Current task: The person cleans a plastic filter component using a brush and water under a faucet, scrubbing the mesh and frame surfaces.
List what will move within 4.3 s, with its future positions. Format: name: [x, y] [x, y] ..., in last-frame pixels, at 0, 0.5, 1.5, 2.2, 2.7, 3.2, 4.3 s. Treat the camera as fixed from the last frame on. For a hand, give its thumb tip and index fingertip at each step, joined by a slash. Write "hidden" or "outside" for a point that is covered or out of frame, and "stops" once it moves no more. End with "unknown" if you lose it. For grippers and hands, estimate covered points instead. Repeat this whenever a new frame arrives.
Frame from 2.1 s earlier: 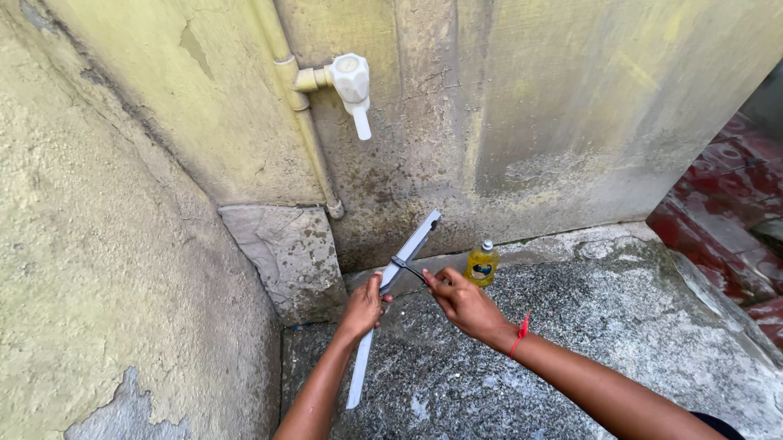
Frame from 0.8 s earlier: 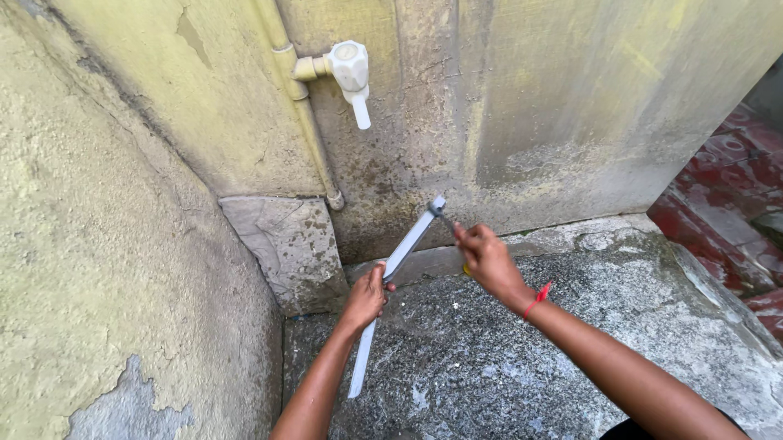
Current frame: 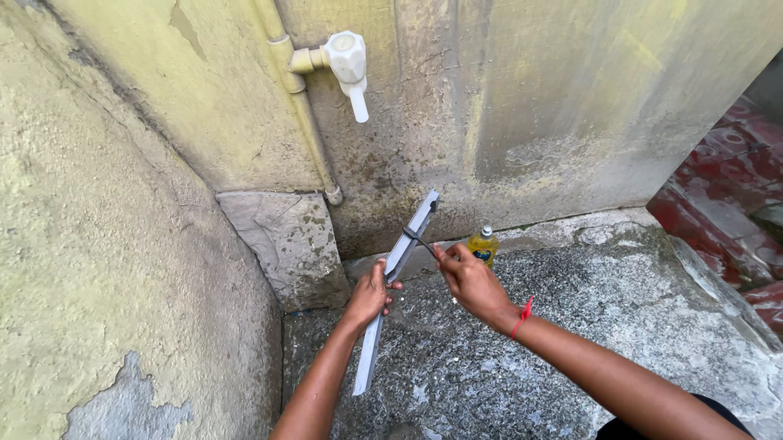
black and red toothbrush: [433, 251] [456, 233] [478, 223] [448, 247] [440, 253] [434, 246] [440, 245]
left hand: [380, 259]/[393, 268] [383, 260]/[394, 273] [378, 257]/[406, 264] [381, 259]/[415, 273] [410, 290]/[395, 274] [389, 270]/[396, 264] [391, 273]/[387, 270]
right hand: [441, 265]/[430, 248] [459, 246]/[450, 234] [478, 231]/[479, 219] [434, 257]/[429, 249] [441, 254]/[426, 256] [442, 259]/[430, 242] [442, 260]/[434, 245]

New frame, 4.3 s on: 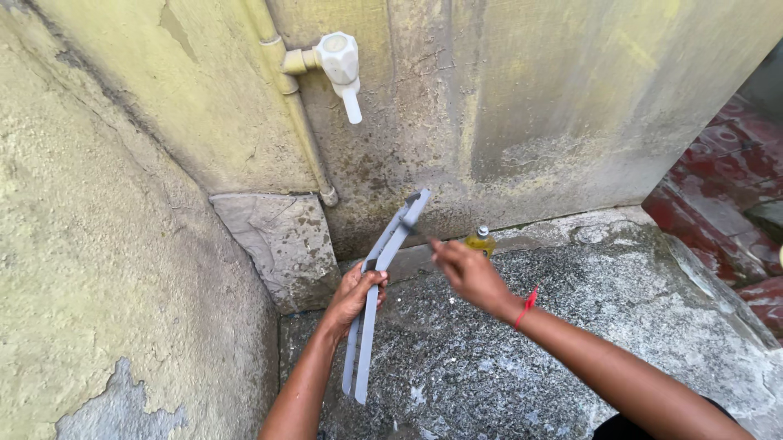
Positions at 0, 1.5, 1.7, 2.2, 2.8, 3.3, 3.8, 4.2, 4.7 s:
gray hinged plastic mesh filter: [374, 269] [376, 276] [368, 272] [365, 272] [374, 270] [373, 267] [357, 261] [365, 257] [368, 258]
black and red toothbrush: [434, 246] [448, 231] [413, 279] [409, 286] [420, 277] [411, 293] [418, 271] [393, 280] [401, 270]
left hand: [385, 275]/[382, 272] [394, 287]/[376, 253] [384, 274]/[368, 250] [383, 273]/[368, 250] [393, 269]/[363, 246] [334, 254]/[363, 251] [318, 256]/[360, 242] [333, 254]/[355, 235] [335, 257]/[349, 239]
right hand: [437, 261]/[429, 246] [450, 246]/[449, 244] [420, 292]/[414, 274] [415, 303]/[406, 279] [420, 285]/[416, 282] [399, 308]/[397, 292] [420, 275]/[413, 260] [405, 305]/[388, 273] [415, 296]/[394, 265]

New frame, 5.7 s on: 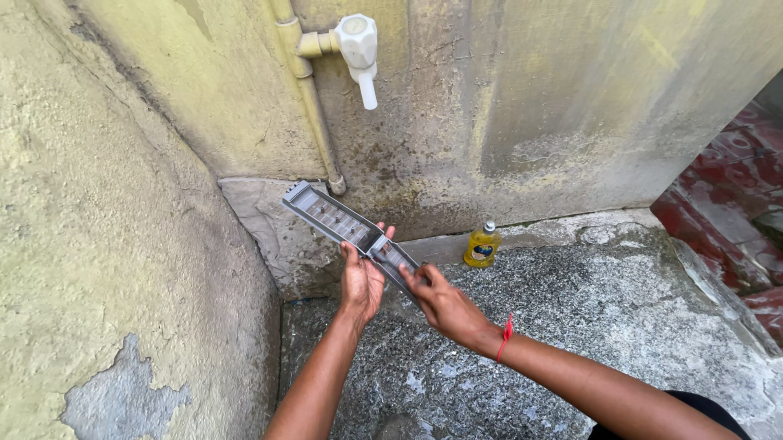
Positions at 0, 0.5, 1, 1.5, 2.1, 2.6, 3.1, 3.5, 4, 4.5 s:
gray hinged plastic mesh filter: [376, 246] [378, 247] [382, 247] [386, 250] stops
black and red toothbrush: [403, 271] [413, 256] [404, 262] [410, 255] [406, 255] [407, 252] stops
left hand: [342, 242]/[359, 224] [343, 239]/[364, 223] [349, 241]/[369, 225] [357, 241]/[375, 225] stops
right hand: [416, 296]/[398, 272] [423, 277]/[409, 249] [417, 288]/[401, 259] [427, 283]/[408, 253] [420, 284]/[403, 258] [425, 280]/[408, 251] [427, 277]/[412, 249] [425, 277]/[409, 246] [427, 286]/[408, 256] [429, 279]/[412, 248]

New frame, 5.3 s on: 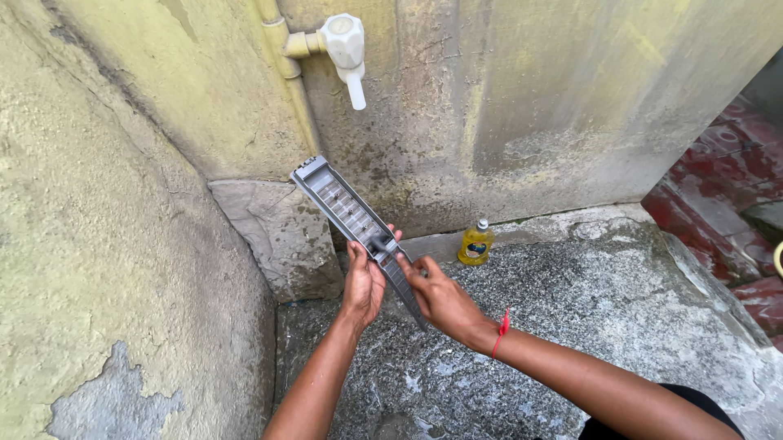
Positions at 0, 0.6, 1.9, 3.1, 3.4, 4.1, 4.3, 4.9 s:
gray hinged plastic mesh filter: [382, 253] [380, 249] [379, 253] [368, 242] [370, 243] stops
black and red toothbrush: [398, 259] [394, 263] [419, 248] [407, 253] [403, 256] [406, 251] [403, 258] [401, 261]
left hand: [349, 242]/[367, 223] [349, 241]/[366, 222] [349, 235]/[370, 221] [336, 238]/[348, 218] [339, 237]/[346, 214] [339, 235]/[353, 215] stops
right hand: [416, 288]/[396, 255] [414, 289]/[393, 258] [436, 260]/[413, 244] [420, 275]/[406, 245] [421, 280]/[403, 248] [418, 273]/[403, 244] [422, 282]/[400, 253] [418, 284]/[400, 259]

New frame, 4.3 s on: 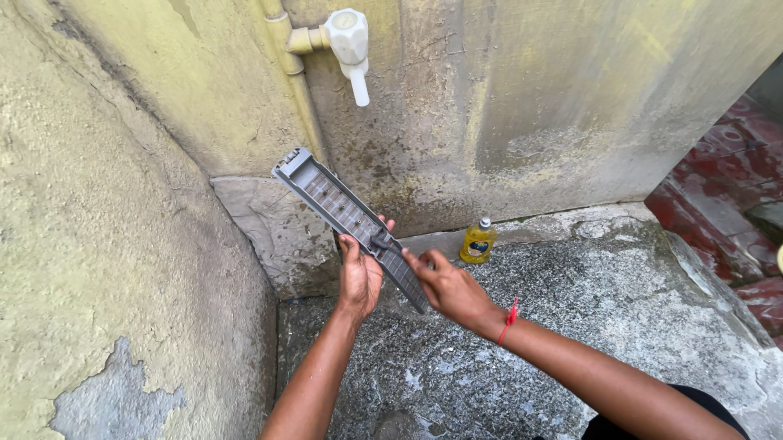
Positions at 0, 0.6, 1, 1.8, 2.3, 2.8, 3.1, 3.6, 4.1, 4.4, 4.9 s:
black and red toothbrush: [405, 255] [404, 259] [402, 259] [414, 248] [409, 256] [411, 255] [415, 251] [400, 270] [425, 258] [420, 255] [401, 265]
left hand: [341, 236]/[352, 214] [341, 236]/[357, 217] [340, 236]/[357, 217] [346, 236]/[363, 221] [346, 236]/[361, 218] [342, 235]/[362, 219] [339, 237]/[355, 219] [336, 235]/[356, 216] [339, 232]/[354, 221] [399, 254]/[355, 222] [396, 256]/[360, 237]
right hand: [425, 280]/[402, 251] [421, 282]/[403, 257] [421, 284]/[402, 255] [434, 264]/[410, 240] [427, 275]/[407, 251] [427, 276]/[409, 248] [429, 272]/[412, 245] [414, 293]/[397, 265] [429, 266]/[419, 250] [426, 257]/[414, 244] [404, 267]/[404, 266]

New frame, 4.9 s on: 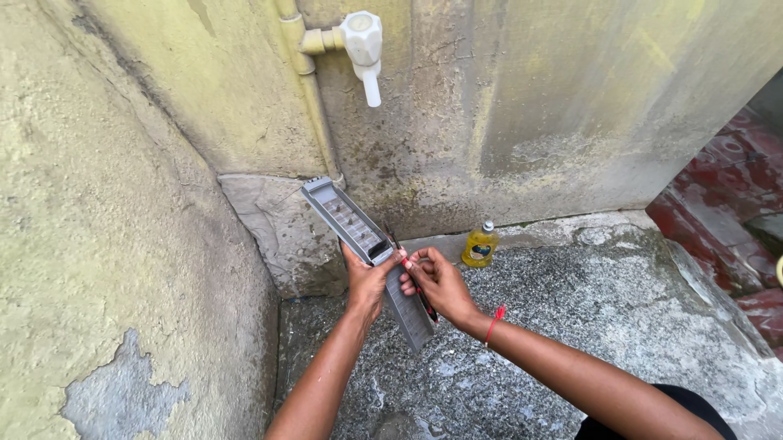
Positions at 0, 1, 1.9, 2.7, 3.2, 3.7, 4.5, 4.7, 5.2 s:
gray hinged plastic mesh filter: [380, 254] [387, 193] [367, 166] [378, 170] [375, 187] [380, 224] [379, 169] [379, 182] [387, 210]
black and red toothbrush: [407, 264] [412, 206] [395, 177] [404, 181] [397, 198] [425, 236] [420, 193] [400, 188] [405, 203]
white plastic faucet knob: [362, 31] [362, 31] [356, 23] outside outside stops
left hand: [402, 254]/[367, 235] [410, 182]/[385, 169] [387, 150]/[370, 146] [397, 156]/[365, 147] [393, 175]/[363, 162] [391, 203]/[375, 203] [342, 143]/[358, 141] [345, 156]/[360, 154] [357, 186]/[365, 185]
right hand: [410, 265]/[410, 265] [373, 94]/[405, 59] [341, 51]/[370, 30] [344, 55]/outside [388, 151]/[377, 156] [391, 177]/[386, 187] [381, 121]/[375, 132] [381, 140]/[370, 139] [380, 162]/[370, 163]

